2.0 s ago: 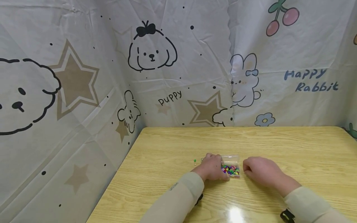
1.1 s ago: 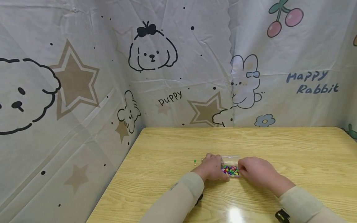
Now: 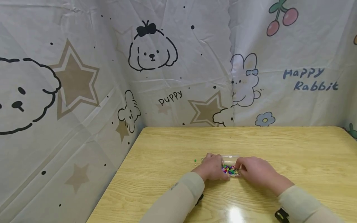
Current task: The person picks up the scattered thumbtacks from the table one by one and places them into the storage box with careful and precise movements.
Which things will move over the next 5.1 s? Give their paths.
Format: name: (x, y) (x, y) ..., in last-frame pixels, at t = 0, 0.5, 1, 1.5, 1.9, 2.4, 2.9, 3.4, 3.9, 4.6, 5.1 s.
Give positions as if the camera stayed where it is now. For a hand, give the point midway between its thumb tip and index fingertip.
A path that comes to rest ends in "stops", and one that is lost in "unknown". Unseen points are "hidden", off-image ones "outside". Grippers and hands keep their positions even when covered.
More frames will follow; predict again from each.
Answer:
right hand: (233, 168) (242, 164) (248, 169) (248, 172) (247, 171) (242, 169) (235, 169) (234, 169) (233, 171) (242, 165) (251, 172)

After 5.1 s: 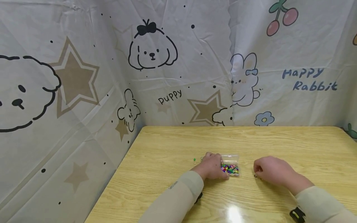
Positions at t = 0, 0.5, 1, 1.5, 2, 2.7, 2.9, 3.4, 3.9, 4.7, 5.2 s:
right hand: (250, 171) (250, 172) (245, 170) (237, 169) (231, 169) (230, 169) (230, 168) (238, 166) (253, 170) (254, 174) (249, 171)

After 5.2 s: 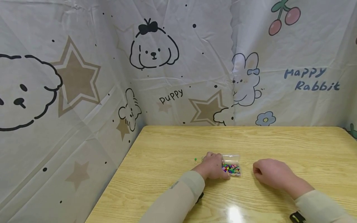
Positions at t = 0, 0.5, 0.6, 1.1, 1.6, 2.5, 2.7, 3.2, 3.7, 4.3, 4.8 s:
right hand: (251, 171) (238, 168) (236, 168) (233, 168) (232, 170) (249, 162) (254, 164) (258, 168) (254, 168) (243, 167) (235, 167)

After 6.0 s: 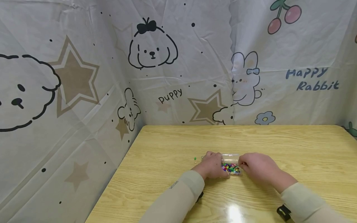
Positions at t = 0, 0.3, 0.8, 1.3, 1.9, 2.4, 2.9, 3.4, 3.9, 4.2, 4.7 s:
right hand: (235, 164) (242, 158) (258, 164) (259, 168) (259, 168) (259, 167) (257, 166) (251, 166) (245, 167) (242, 166) (238, 165)

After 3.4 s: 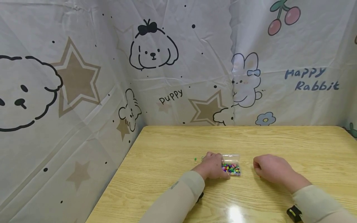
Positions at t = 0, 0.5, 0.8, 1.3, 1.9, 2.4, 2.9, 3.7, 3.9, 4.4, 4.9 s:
right hand: (251, 166) (245, 167) (242, 167) (238, 166) (235, 165) (233, 167) unknown

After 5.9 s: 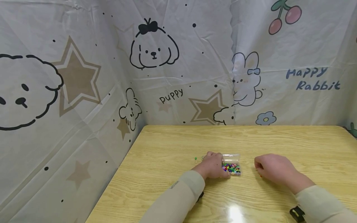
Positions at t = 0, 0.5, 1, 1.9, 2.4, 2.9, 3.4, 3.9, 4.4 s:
right hand: (252, 166) (245, 166) (241, 165) (234, 166) (233, 167) (233, 168) (242, 164) (253, 170) (254, 172)

